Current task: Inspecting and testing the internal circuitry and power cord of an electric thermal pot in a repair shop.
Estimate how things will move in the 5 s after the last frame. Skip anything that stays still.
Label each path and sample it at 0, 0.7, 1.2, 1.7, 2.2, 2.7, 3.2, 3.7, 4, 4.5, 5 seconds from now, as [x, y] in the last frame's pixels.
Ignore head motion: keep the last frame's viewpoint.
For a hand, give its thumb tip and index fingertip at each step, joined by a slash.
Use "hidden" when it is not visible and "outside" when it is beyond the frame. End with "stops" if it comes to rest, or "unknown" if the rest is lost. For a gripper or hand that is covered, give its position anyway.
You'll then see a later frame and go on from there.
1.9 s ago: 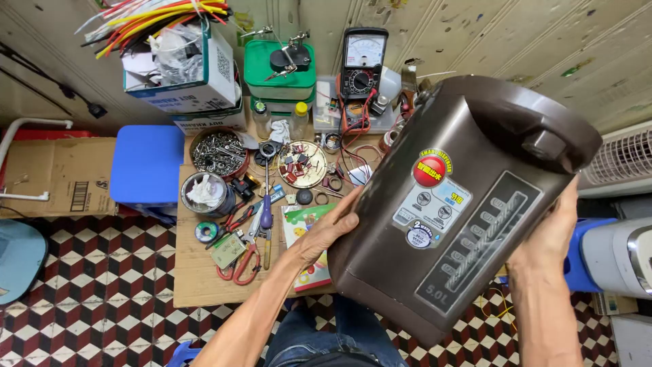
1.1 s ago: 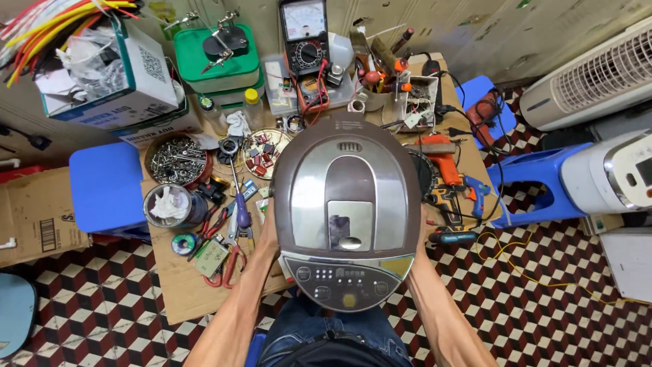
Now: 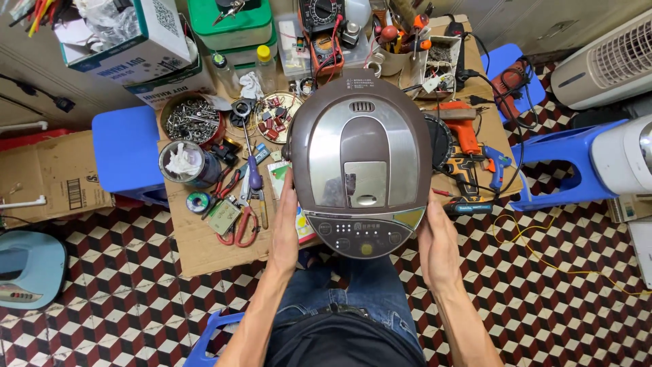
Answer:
brown and silver electric thermal pot: [359, 168] [354, 171] [349, 168] [352, 170] [353, 171] [345, 180] [319, 177] [325, 179] [310, 187] [319, 174] [344, 170]
black power cord with connector: hidden hidden hidden hidden hidden [388, 171] [355, 167] [353, 169] [357, 169] [358, 167] [396, 192]
left hand: [289, 192]/[288, 171] [337, 242]/[290, 192] [325, 243]/[288, 196] [333, 250]/[292, 199] [316, 220]/[283, 184] [316, 121]/[301, 101] [263, 152]/[257, 133] [270, 156]/[262, 139] [253, 168]/[246, 151] [270, 150]/[264, 132] [306, 109]/[296, 96]
right hand: [436, 202]/[417, 182] [387, 243]/[411, 189] [408, 217]/[408, 191] [410, 222]/[412, 192] [426, 239]/[415, 225] [392, 184]/[384, 185] [361, 156]/[359, 168] [358, 159]/[357, 170] [361, 159]/[360, 172] [372, 167]/[365, 172] [412, 188]/[403, 186]

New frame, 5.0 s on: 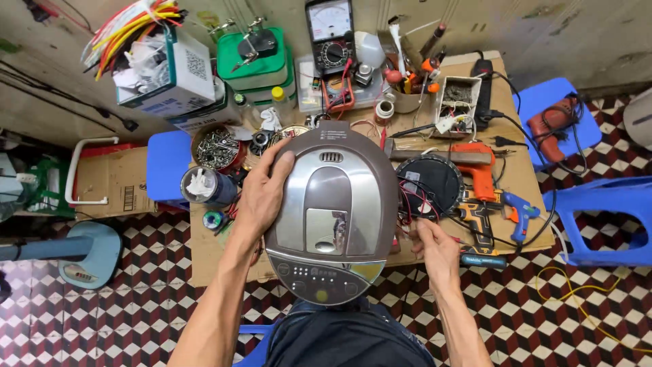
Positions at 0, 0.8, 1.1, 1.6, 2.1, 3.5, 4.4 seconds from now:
brown and silver electric thermal pot: [330, 211] [340, 213] [338, 210] [335, 213] [335, 206] [339, 202] [340, 203]
left hand: [288, 155]/[286, 139] [290, 275]/[273, 224] [288, 272]/[271, 223] [277, 282]/[266, 227] [283, 276]/[272, 222] [284, 181]/[271, 147] [288, 181]/[273, 147]
right hand: [419, 226]/[412, 222] [384, 250]/[402, 203] [382, 246]/[400, 201] [387, 281]/[399, 240] [357, 294]/[394, 245] [377, 264]/[399, 230] [378, 266]/[400, 233]

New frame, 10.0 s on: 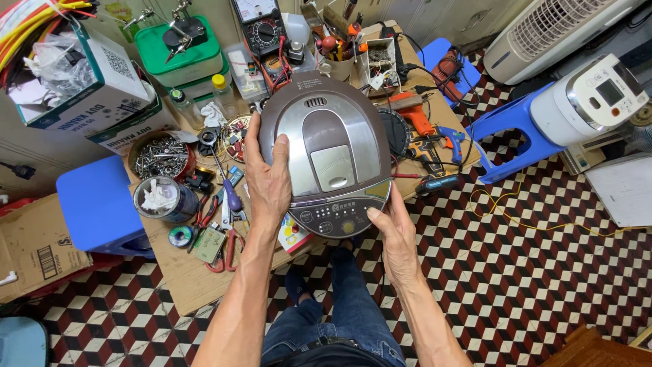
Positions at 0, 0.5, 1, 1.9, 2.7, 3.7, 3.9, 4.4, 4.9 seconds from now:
brown and silver electric thermal pot: [327, 156] [328, 157] [329, 156] [330, 157] [330, 156] [325, 182] [319, 189] [329, 191] [337, 187]
black power cord with connector: hidden hidden hidden hidden hidden [386, 150] [356, 157] [322, 175] [337, 170]
left hand: [283, 139]/[255, 114] [283, 138]/[257, 114] [283, 138]/[257, 114] [284, 139]/[257, 114] [285, 139]/[258, 115] [278, 160]/[256, 139] [269, 162]/[246, 149] [277, 151]/[255, 156] [280, 149]/[261, 148]
right hand: [372, 213]/[384, 178] [372, 213]/[383, 178] [372, 213]/[384, 178] [374, 213]/[385, 178] [393, 188]/[387, 175] [391, 140]/[385, 142] [360, 151]/[357, 157] [320, 168]/[327, 172] [320, 160]/[327, 173]

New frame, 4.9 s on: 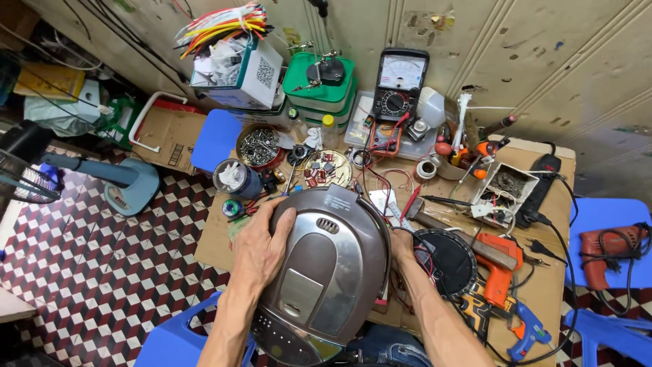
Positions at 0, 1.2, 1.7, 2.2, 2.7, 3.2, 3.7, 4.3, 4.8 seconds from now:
brown and silver electric thermal pot: [320, 275] [315, 265] [313, 263] [311, 261] [326, 258] [317, 263] [327, 258] [336, 248] [346, 215]
black power cord with connector: [394, 245] [430, 242] [435, 248] [431, 250] [426, 260] [427, 271] [412, 291] [402, 307] [407, 298]
left hand: [289, 211]/[283, 199] [292, 201]/[284, 192] [292, 201]/[283, 192] [293, 199]/[283, 188] [303, 198]/[298, 185] [347, 274]/[327, 225] [327, 343]/[333, 318] [350, 295]/[358, 261] [344, 246]/[350, 239]
right hand: [385, 225]/[384, 241] [437, 234]/[426, 238] [442, 241]/[433, 244] [441, 243]/[429, 244] [434, 250]/[424, 256] [436, 260]/[425, 264] [418, 283]/[414, 281] [408, 300]/[401, 294] [412, 293]/[410, 294]

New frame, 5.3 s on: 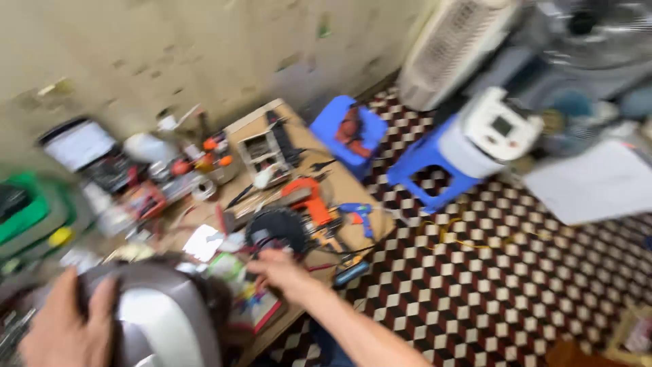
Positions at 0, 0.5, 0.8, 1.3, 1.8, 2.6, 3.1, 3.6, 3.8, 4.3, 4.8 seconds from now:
brown and silver electric thermal pot: [138, 321] [146, 358] [136, 359] [122, 365] outside outside outside outside outside outside outside
black power cord with connector: [252, 271] [236, 256] [227, 257] [220, 258] [219, 262] [234, 269] [238, 265] [232, 272] [227, 273] [223, 269] [221, 270]
left hand: [112, 287]/[70, 276] [62, 323]/[41, 325] [27, 353]/[15, 348] outside outside [4, 366]/outside [24, 364]/[12, 361] outside outside outside outside
right hand: [250, 266]/[252, 267] [238, 247]/[243, 248] [230, 246]/[235, 249] [222, 247]/[228, 250] [218, 252]/[225, 253] [229, 263]/[238, 263] [230, 264]/[239, 265] [226, 268]/[235, 268] [224, 265]/[231, 264] [224, 260]/[229, 260] [223, 257]/[229, 257]

